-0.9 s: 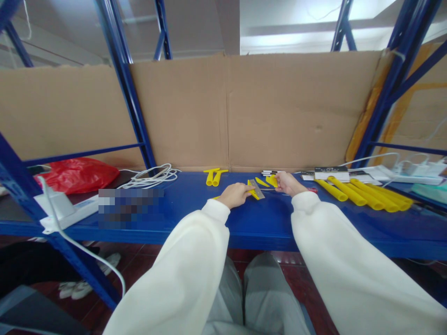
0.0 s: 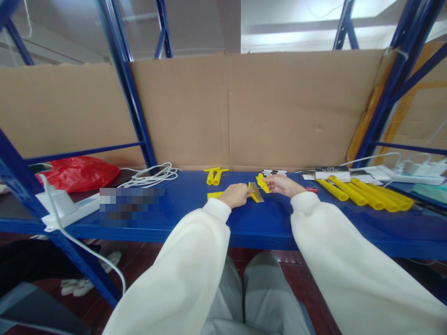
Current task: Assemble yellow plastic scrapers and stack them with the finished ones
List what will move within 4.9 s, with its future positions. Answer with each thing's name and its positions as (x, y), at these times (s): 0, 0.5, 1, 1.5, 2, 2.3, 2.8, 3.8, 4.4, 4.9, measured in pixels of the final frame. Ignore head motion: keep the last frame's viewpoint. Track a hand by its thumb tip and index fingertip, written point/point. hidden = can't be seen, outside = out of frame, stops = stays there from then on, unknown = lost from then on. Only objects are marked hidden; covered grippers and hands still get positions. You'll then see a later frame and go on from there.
yellow plastic clamp plate: (263, 183) (261, 187) (261, 186) (259, 187) (258, 190) (254, 191) (251, 191) (253, 182) (254, 186) (254, 187)
left hand: (249, 194)/(253, 192) (248, 195)/(252, 196) (244, 194)/(247, 196) (243, 195)/(247, 195) (244, 195)/(248, 194) (243, 195)/(248, 193) (243, 195)/(248, 188) (246, 184)/(252, 183) (247, 191)/(254, 183) (247, 190)/(254, 184)
right hand: (261, 180)/(262, 181) (260, 185)/(262, 184) (260, 184)/(263, 183) (256, 186)/(262, 185) (256, 187)/(261, 186) (251, 187)/(258, 186) (247, 187)/(255, 186) (251, 178)/(255, 180) (250, 187)/(255, 187) (256, 182)/(257, 183)

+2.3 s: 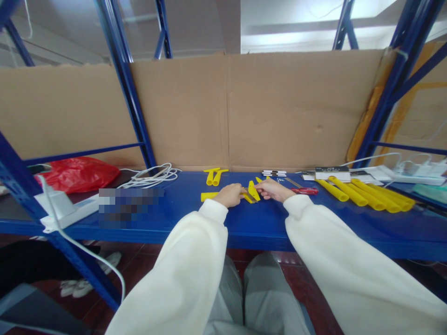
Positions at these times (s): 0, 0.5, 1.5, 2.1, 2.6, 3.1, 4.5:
yellow scraper handle: (226, 195) (226, 195) (229, 189) (232, 194) (231, 192) (232, 192) (235, 194)
metal scraper blade: (249, 195) hidden hidden hidden (258, 186) (260, 190) (263, 194)
yellow plastic clamp plate: (254, 192) (250, 192) (253, 182) (254, 187) (254, 187) (255, 189) (258, 194)
left hand: (243, 195)/(248, 193) (243, 196)/(248, 189) (245, 185)/(252, 184) (247, 192)/(254, 184) (247, 190)/(253, 184) (248, 191)/(254, 187) (250, 196)/(259, 193)
right hand: (251, 187)/(258, 186) (247, 187)/(255, 187) (251, 179)/(255, 181) (250, 187)/(255, 187) (255, 183)/(256, 184) (284, 183)/(276, 181) unknown

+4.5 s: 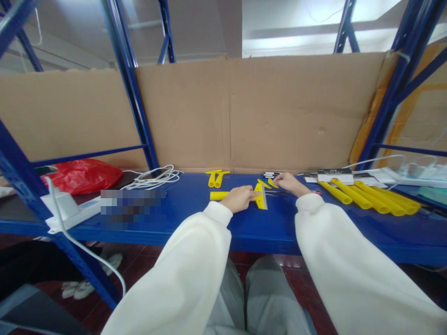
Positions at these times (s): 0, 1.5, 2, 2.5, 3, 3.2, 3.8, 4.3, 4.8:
yellow scraper handle: (237, 195) (237, 196) (236, 195) (235, 194) (232, 192) (232, 193) (229, 193) (226, 192) (225, 189)
yellow plastic clamp plate: (260, 195) (260, 198) (260, 195) (259, 193) (254, 185) (255, 185) (252, 185) (251, 180) (245, 174)
left hand: (252, 198)/(261, 195) (252, 198)/(261, 195) (251, 196)/(260, 194) (251, 193)/(259, 190) (246, 189)/(253, 184) (248, 190)/(252, 181) (244, 188)/(250, 180) (241, 184)/(247, 175) (247, 176)/(249, 171)

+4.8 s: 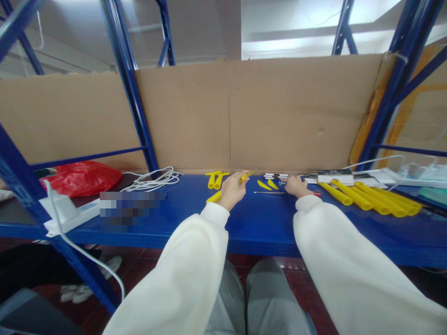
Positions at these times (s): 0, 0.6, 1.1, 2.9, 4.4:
yellow scraper handle: (225, 191) (237, 196) (237, 205) stops
yellow plastic clamp plate: (245, 176) (232, 171) (243, 186) (245, 186) (246, 184)
left hand: (246, 178)/(249, 172) (238, 175)/(237, 173) (245, 191)/(247, 188) (249, 189)/(250, 186) (253, 188)/(253, 186)
right hand: (282, 185)/(278, 182) (286, 185)/(281, 184) (286, 185)/(281, 185) (271, 177)/(272, 178) (251, 184)/(252, 180)

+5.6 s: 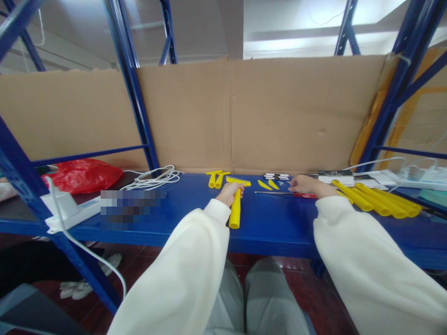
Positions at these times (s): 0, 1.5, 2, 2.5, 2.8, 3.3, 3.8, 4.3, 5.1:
red-handled screwdriver: (295, 194) (284, 190) (284, 190) (285, 192) (286, 191) (285, 190) (286, 190) (286, 189) (285, 186)

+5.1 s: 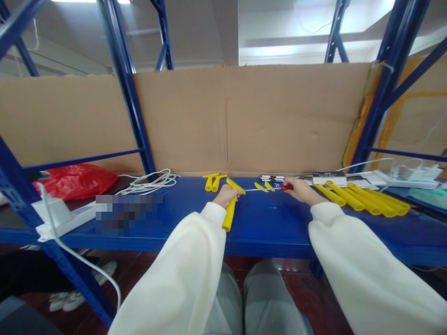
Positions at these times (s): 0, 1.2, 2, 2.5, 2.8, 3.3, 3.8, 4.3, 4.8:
red-handled screwdriver: (281, 188) (271, 190) (271, 191) stops
left hand: (242, 194)/(241, 193) (230, 198)/(230, 192) (230, 196)/(231, 194) (230, 197)/(230, 193) stops
right hand: (286, 189)/(284, 188) (275, 191)/(274, 191) (275, 191)/(275, 190) (274, 193)/(275, 193) (273, 194)/(275, 192) (273, 194)/(274, 192) (273, 194)/(275, 194) stops

